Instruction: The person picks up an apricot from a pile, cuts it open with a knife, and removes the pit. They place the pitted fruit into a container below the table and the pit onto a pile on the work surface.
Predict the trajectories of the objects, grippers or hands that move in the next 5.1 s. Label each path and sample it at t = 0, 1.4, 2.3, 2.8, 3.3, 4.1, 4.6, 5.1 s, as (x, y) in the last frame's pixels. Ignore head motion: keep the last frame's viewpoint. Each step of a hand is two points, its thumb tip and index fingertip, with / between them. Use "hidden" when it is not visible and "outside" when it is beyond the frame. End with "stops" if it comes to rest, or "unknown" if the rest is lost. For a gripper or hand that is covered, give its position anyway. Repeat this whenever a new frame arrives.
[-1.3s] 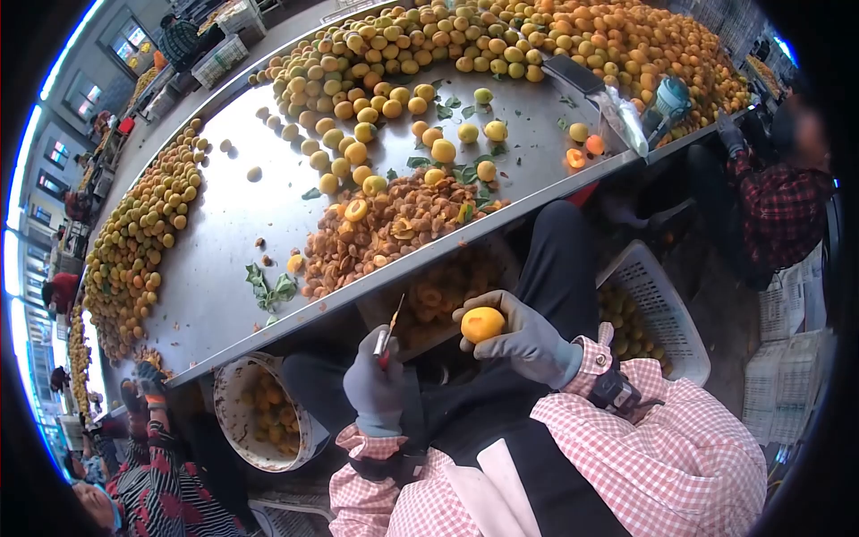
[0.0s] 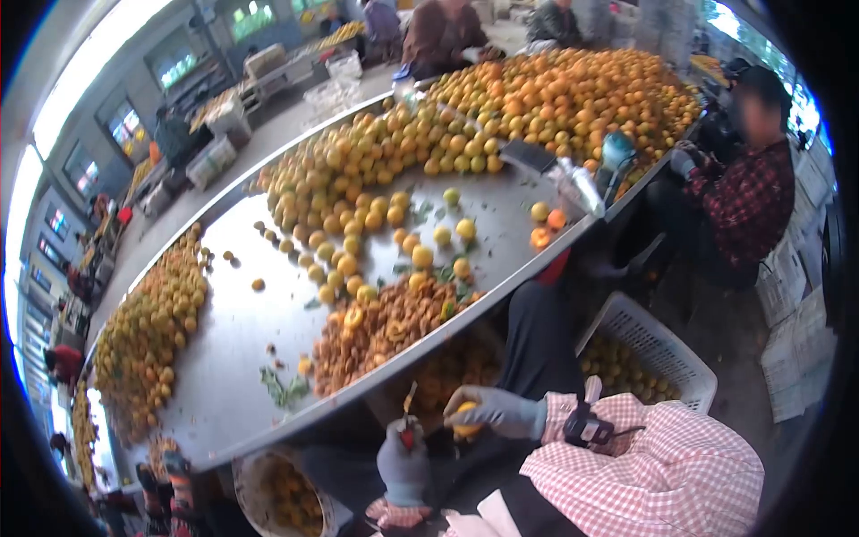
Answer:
red-handled curved knife: (407, 423) (457, 450) (337, 413) (322, 422) (311, 425) (412, 415) (378, 414) (443, 422)
yellow-orange apricot: (466, 419) (491, 422) hidden hidden hidden (469, 380) (470, 425) (470, 422)
left hand: (419, 428)/(410, 423) (472, 455)/(471, 446) (355, 412)/(361, 409) (331, 424)/(345, 419) (315, 431)/(334, 426) (434, 418)/(435, 409) (397, 418)/(414, 403) (466, 434)/(452, 422)
right hand: (454, 421)/(444, 410) (504, 433)/(453, 412) (439, 349)/(430, 348) (383, 387)/(373, 376) (375, 400)/(370, 393) (479, 354)/(456, 365) (473, 416)/(449, 413) (456, 419)/(443, 407)

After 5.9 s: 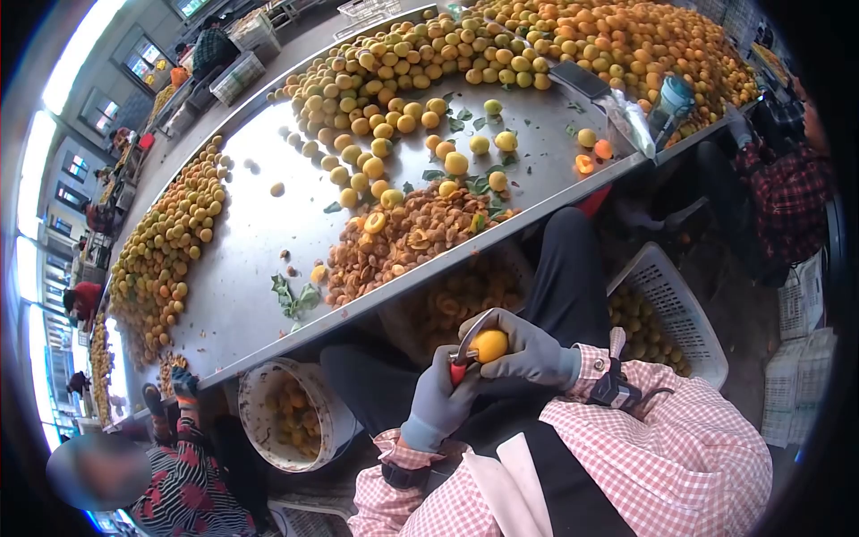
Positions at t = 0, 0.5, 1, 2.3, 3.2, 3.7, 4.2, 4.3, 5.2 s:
red-handled curved knife: (462, 358) (469, 352) (474, 340) (426, 323) (479, 373) (474, 359) (472, 351) (475, 347) (473, 331)
yellow-orange apricot: (489, 346) (491, 342) (498, 335) (526, 281) (516, 331) (505, 324) (491, 321) (491, 318) (481, 307)
left hand: (480, 371)/(467, 356) (485, 361)/(470, 341) (492, 370)/(468, 339) (447, 345)/(446, 318) (489, 382)/(474, 369) (489, 366)/(476, 359) (489, 361)/(476, 352) (491, 358)/(477, 348) (488, 350)/(473, 339)
right hand: (484, 375)/(470, 335) (477, 365)/(472, 326) (485, 359)/(482, 330) (526, 285)/(513, 263) (525, 361)/(497, 322) (507, 351)/(484, 302) (495, 330)/(470, 301) (500, 322)/(473, 298) (485, 310)/(464, 295)

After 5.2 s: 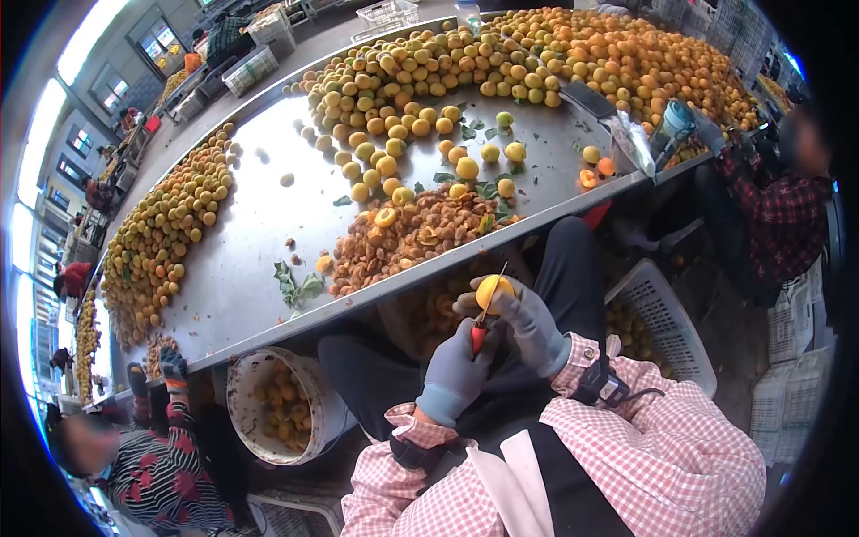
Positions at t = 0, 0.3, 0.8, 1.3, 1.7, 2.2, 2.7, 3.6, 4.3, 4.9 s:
red-handled curved knife: (481, 322) (476, 326) (479, 325) (477, 326) (474, 323) (455, 306) (492, 306) (500, 316) (481, 286) (462, 273)
yellow-orange apricot: (494, 294) (492, 294) (496, 299) (491, 298) (493, 293) (504, 309) (501, 325) (516, 323) (505, 305) (492, 294)
left hand: (495, 341)/(480, 331) (491, 341)/(474, 335) (490, 343)/(476, 330) (488, 341)/(472, 334) (485, 340)/(472, 329) (492, 322)/(467, 299) (526, 345)/(489, 268) (532, 329)/(514, 276) (527, 316)/(483, 258) (489, 288)/(484, 278)
right hand: (500, 295)/(477, 284) (508, 291)/(483, 280) (489, 312)/(492, 280) (489, 314)/(485, 287) (506, 291)/(483, 285) (511, 281)/(493, 293) (497, 297)/(482, 302) (507, 301)/(501, 298) (510, 271)/(501, 276) (502, 264)/(498, 270)

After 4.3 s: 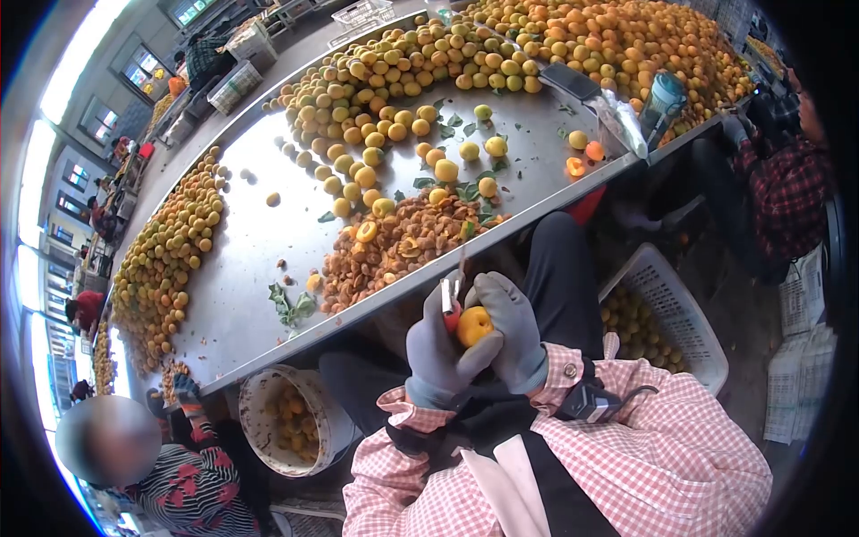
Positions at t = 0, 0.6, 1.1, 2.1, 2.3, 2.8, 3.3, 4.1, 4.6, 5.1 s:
red-handled curved knife: (452, 306) (436, 291) (390, 221) (399, 240) (399, 240) (399, 240) (399, 240) (399, 240) (399, 240) (399, 228)
yellow-orange apricot: (475, 326) (463, 314) (482, 274) (479, 312) (480, 312) (483, 330) (486, 341) (473, 308) (486, 290) (506, 277)
left hand: (498, 337)/(450, 279) (460, 307)/(456, 296) (406, 236)/(371, 220) (488, 319)/(469, 294) (488, 310)/(477, 292) (505, 346)/(477, 297) (506, 352)/(469, 316) (462, 300)/(470, 296) (391, 274)/(368, 258) (412, 257)/(389, 231)
right hand: (479, 290)/(470, 296) (469, 284)/(466, 291) (489, 240)/(475, 260) (483, 272)/(477, 291) (494, 280)/(486, 299) (470, 312)/(449, 295) (477, 288)/(458, 309) (482, 279)/(482, 301) (506, 251)/(472, 268) (497, 308)/(481, 263)

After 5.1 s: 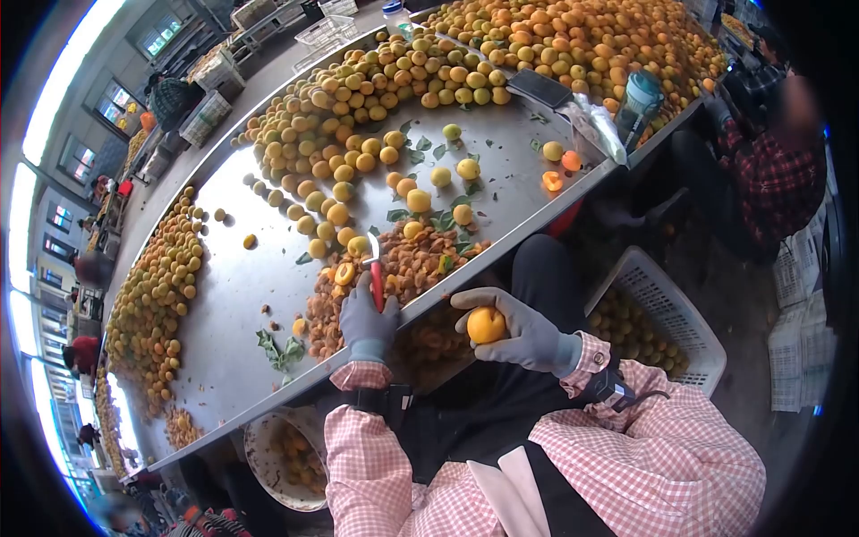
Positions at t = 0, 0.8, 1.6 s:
red-handled curved knife: (376, 271) (441, 355) (458, 387)
yellow-orange apricot: (486, 325) (466, 348) (481, 378)
left hand: (392, 298)/(366, 273) (454, 404)/(460, 385) (472, 408)/(477, 387)
right hand: (479, 357)/(459, 313) (457, 333)/(436, 326) (467, 375)/(455, 368)

